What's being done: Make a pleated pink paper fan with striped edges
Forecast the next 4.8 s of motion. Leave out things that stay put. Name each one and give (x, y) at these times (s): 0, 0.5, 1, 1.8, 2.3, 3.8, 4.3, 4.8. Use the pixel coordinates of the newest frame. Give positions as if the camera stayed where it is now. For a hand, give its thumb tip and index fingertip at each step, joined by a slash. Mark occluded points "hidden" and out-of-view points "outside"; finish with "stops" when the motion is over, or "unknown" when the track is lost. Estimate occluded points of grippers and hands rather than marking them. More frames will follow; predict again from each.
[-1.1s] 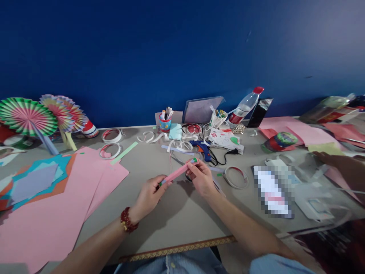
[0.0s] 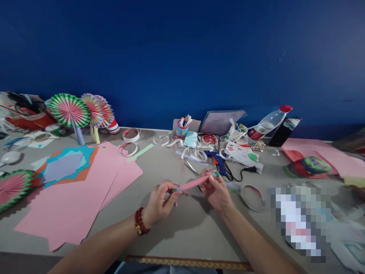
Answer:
pleated pink paper with green striped edges: (194, 183) (191, 188) (192, 187) (191, 189) (188, 192) stops
left hand: (177, 192)/(176, 193) (186, 198)/(189, 188) (187, 194)/(188, 200) (191, 196)/(189, 202) (192, 194)/(192, 198) (184, 188)/(183, 190) stops
right hand: (209, 176)/(209, 176) (199, 183)/(199, 184) (200, 183)/(197, 181) (199, 181)/(197, 180) (192, 181)/(193, 185) (188, 189)/(189, 191) (188, 190)/(190, 190) (188, 189)/(189, 188)

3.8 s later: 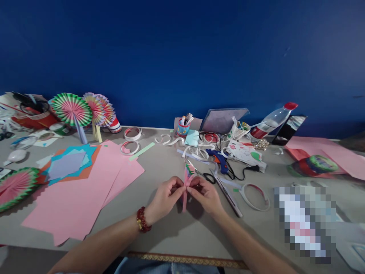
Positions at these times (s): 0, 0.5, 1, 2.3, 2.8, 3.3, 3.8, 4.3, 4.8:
pleated pink paper with green striped edges: (186, 189) (187, 191) (187, 191) (190, 196) (191, 195) (190, 197) stops
right hand: (188, 188)/(190, 189) (189, 188)/(191, 188) (189, 188)/(190, 186) (191, 190)/(191, 192) (191, 190)/(191, 191) (193, 193)/(190, 192) stops

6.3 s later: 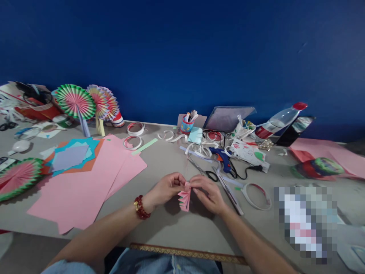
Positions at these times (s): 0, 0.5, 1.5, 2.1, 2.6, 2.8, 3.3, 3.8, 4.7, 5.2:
pleated pink paper with green striped edges: (185, 196) (187, 199) (187, 209) (188, 204) (188, 202) (185, 205) (185, 205) (187, 204) (192, 207) (193, 207)
left hand: (192, 188)/(184, 186) (186, 191)/(191, 183) (188, 199)/(196, 177) (193, 199)/(193, 176) (195, 193)/(188, 191) (192, 196)/(189, 195) (195, 197)/(187, 194) (195, 196)/(185, 193) (195, 195)/(189, 192) (195, 196)/(189, 193)
right hand: (196, 190)/(188, 187) (190, 189)/(192, 190) (190, 197)/(200, 202) (200, 188)/(198, 200) (194, 200)/(190, 188) (195, 204)/(188, 191) (197, 200)/(188, 187) (191, 192)/(193, 196) (195, 194)/(193, 195) (196, 196)/(194, 195)

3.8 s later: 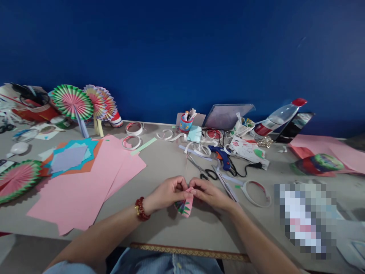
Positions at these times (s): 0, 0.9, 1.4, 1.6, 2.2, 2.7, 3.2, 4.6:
pleated pink paper with green striped edges: (186, 203) (192, 205) (192, 206) (192, 206) (192, 203) (190, 187) (189, 186) (191, 182)
left hand: (194, 195)/(185, 192) (194, 194)/(188, 191) (194, 195)/(188, 192) (194, 195)/(187, 191) (193, 190)/(186, 188) (186, 177)/(181, 177) (185, 176)/(182, 176) (188, 183)/(186, 187)
right hand: (191, 191)/(193, 195) (194, 193)/(193, 193) (195, 194)/(193, 194) (195, 194)/(192, 192) (193, 190)/(191, 186) (192, 194)/(188, 175) (189, 202)/(187, 174) (192, 182)/(191, 187)

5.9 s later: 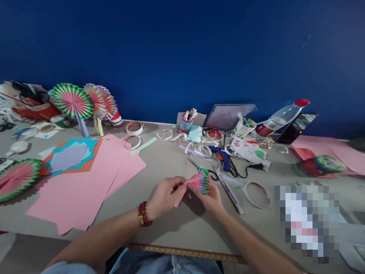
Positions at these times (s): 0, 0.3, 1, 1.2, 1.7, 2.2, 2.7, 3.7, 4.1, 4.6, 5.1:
pleated pink paper with green striped edges: (194, 183) (195, 184) (194, 189) (191, 192) (186, 190) (192, 186) (188, 192) (184, 191) (181, 196) (184, 201) (189, 205)
left hand: (188, 184)/(188, 193) (187, 184)/(187, 193) (187, 182)/(185, 194) (185, 182)/(182, 194) (186, 179)/(184, 188) (189, 182)/(186, 192) (185, 184)/(183, 192) (184, 181)/(180, 187) (188, 182)/(181, 187) (185, 191)/(189, 176) (192, 189)/(185, 199)
right hand: (189, 185)/(192, 185) (189, 187)/(192, 187) (193, 188)/(190, 190) (194, 195)/(188, 190) (192, 190)/(186, 187) (196, 184)/(194, 189) (194, 192)/(186, 189) (192, 190)/(184, 188) (192, 190)/(181, 185) (189, 189)/(188, 189) (193, 190)/(191, 191)

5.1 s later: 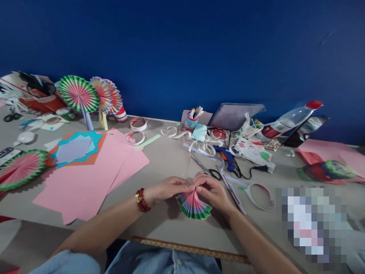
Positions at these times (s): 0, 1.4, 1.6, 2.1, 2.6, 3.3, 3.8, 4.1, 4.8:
pleated pink paper with green striped edges: (193, 202) (197, 207) (198, 207) (197, 211) (196, 208) (194, 203) (190, 203) (190, 199) (196, 198)
left hand: (197, 187)/(189, 196) (202, 199)/(199, 200) (201, 198)/(201, 201) (200, 202)/(200, 205) (200, 198)/(200, 202) (200, 198)/(199, 197) (194, 199)/(188, 201) (197, 206)/(190, 204) (195, 207)/(199, 202)

